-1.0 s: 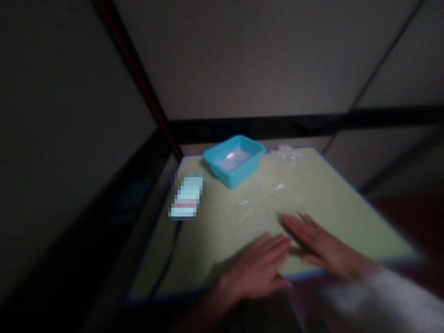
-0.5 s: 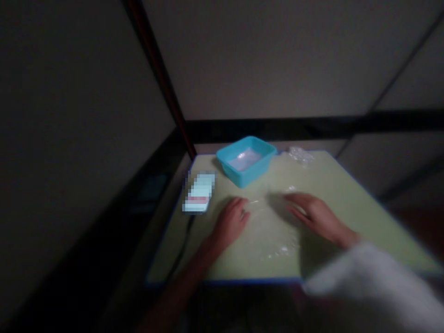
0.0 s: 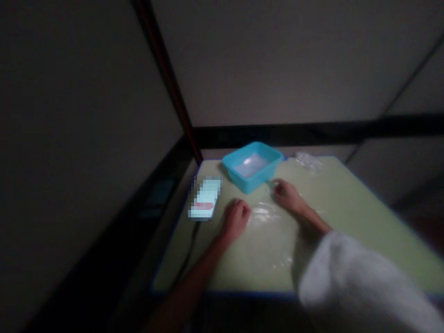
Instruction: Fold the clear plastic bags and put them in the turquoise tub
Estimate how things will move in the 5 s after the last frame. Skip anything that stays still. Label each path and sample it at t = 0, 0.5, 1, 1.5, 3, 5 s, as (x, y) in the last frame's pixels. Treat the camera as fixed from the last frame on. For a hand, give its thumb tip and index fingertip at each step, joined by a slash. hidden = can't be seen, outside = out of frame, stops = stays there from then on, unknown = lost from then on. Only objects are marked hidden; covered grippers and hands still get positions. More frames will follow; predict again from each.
clear plastic bag: (271, 227) (276, 232) (274, 234) (275, 232) (281, 250) (283, 220)
left hand: (247, 210)/(248, 213) (250, 216)/(255, 213) (267, 239)/(262, 213) (265, 244)/(264, 217) (255, 248)/(267, 244) (273, 225)/(277, 222)
right hand: (276, 194)/(271, 184) (291, 202)/(280, 189) (279, 232)/(271, 207) (284, 232)/(279, 204) (312, 299)/(290, 276) (293, 206)/(292, 220)

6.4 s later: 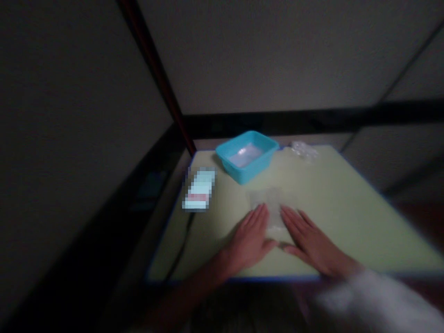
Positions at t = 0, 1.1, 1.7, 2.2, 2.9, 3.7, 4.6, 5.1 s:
clear plastic bag: (273, 213) (278, 214) (271, 227) (273, 230) (272, 230) (272, 220) (276, 213) (276, 217)
left hand: (277, 243)/(271, 215) (254, 220)/(259, 222) (261, 197)/(258, 199) (244, 209)/(248, 207) (249, 209)/(250, 198) (257, 197)/(256, 201) (260, 200)/(262, 202) (258, 206)/(262, 208)
right hand: (283, 250)/(281, 215) (308, 224)/(300, 223) (300, 223)/(300, 220) (293, 209)/(296, 210) (277, 201)/(280, 198) (284, 199)/(286, 198) (288, 193)/(293, 198) (294, 209)/(293, 213)

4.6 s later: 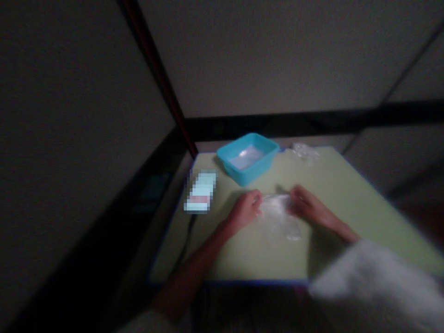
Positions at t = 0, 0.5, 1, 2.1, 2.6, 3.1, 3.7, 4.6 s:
left hand: (261, 202)/(263, 204) (259, 208)/(263, 210) (253, 197)/(255, 193) (257, 241)/(263, 213) (263, 266)/(273, 239) (269, 260)/(278, 229) unknown
right hand: (289, 195)/(294, 200) (295, 211)/(294, 216) (295, 198)/(292, 191) (308, 243)/(294, 234) (304, 249)/(291, 239) (300, 237)/(286, 222) (281, 221)/(278, 198) (275, 215)/(276, 195)

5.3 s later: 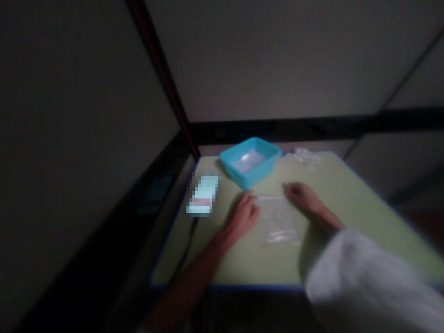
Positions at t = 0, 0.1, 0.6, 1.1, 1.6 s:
left hand: (256, 207)/(258, 200) (255, 208)/(260, 203) (264, 215)/(269, 217) (277, 251)/(278, 235) (257, 240)/(260, 223)
right hand: (287, 192)/(289, 198) (290, 196)/(289, 201) (305, 247)/(297, 247) (303, 245)/(292, 239) (302, 232)/(290, 227)

